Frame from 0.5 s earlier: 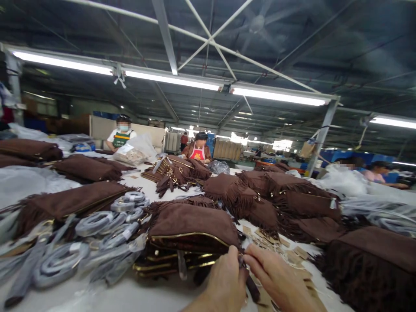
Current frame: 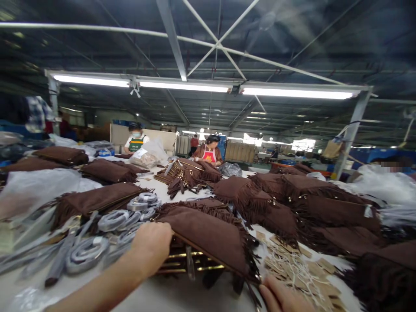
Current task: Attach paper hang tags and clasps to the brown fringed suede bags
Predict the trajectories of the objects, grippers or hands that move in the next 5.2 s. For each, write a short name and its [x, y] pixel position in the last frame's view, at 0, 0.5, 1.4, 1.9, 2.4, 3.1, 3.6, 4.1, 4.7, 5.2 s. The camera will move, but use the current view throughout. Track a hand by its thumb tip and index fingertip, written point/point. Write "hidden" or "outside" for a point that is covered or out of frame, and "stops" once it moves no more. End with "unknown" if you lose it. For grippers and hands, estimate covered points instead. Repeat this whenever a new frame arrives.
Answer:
brown fringed suede bag: [205, 236] [193, 232] [197, 207] [196, 210] [196, 210] [196, 210] [196, 210] [192, 209] [188, 205] [188, 202]
paper hang tag with string: hidden hidden hidden hidden [258, 195] [216, 222] [173, 249] hidden hidden [182, 225]
left hand: [163, 237]/[165, 241] [185, 248]/[209, 238] [164, 216]/[168, 208] unknown

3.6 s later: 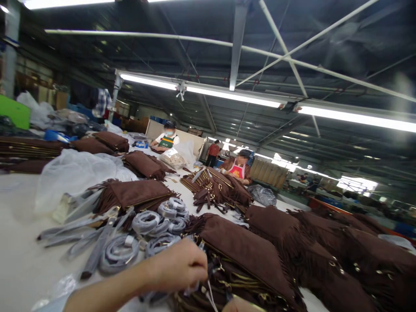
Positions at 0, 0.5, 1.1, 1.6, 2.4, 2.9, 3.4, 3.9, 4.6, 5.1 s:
brown fringed suede bag: [242, 251] [237, 244] [237, 239] [239, 237] [236, 232] [240, 236] [241, 232] stops
paper hang tag with string: [226, 307] hidden hidden [222, 260] [210, 252] [209, 252] [220, 253] [215, 243] [206, 236] [201, 241]
left hand: [201, 272]/[202, 289] [195, 249]/[197, 242] [190, 236]/[197, 238] [189, 235]/[197, 232] [190, 232]/[197, 227] [193, 240]/[192, 237] [184, 229]/[185, 231] [192, 208]/[192, 212] [194, 227]/[192, 228] [189, 219]/[189, 219]

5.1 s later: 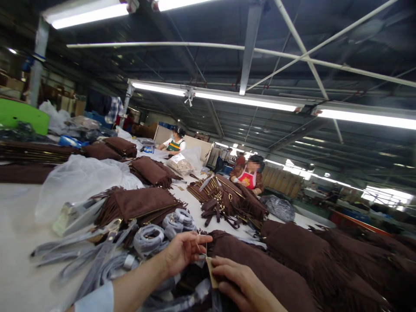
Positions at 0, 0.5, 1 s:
paper hang tag with string: [213, 272] [207, 249] [209, 250]
left hand: [198, 241]/[198, 240] [209, 253]/[214, 250] [205, 254]/[208, 258]
right hand: [220, 289]/[209, 282] [216, 255]/[210, 243] [212, 258]/[200, 236]

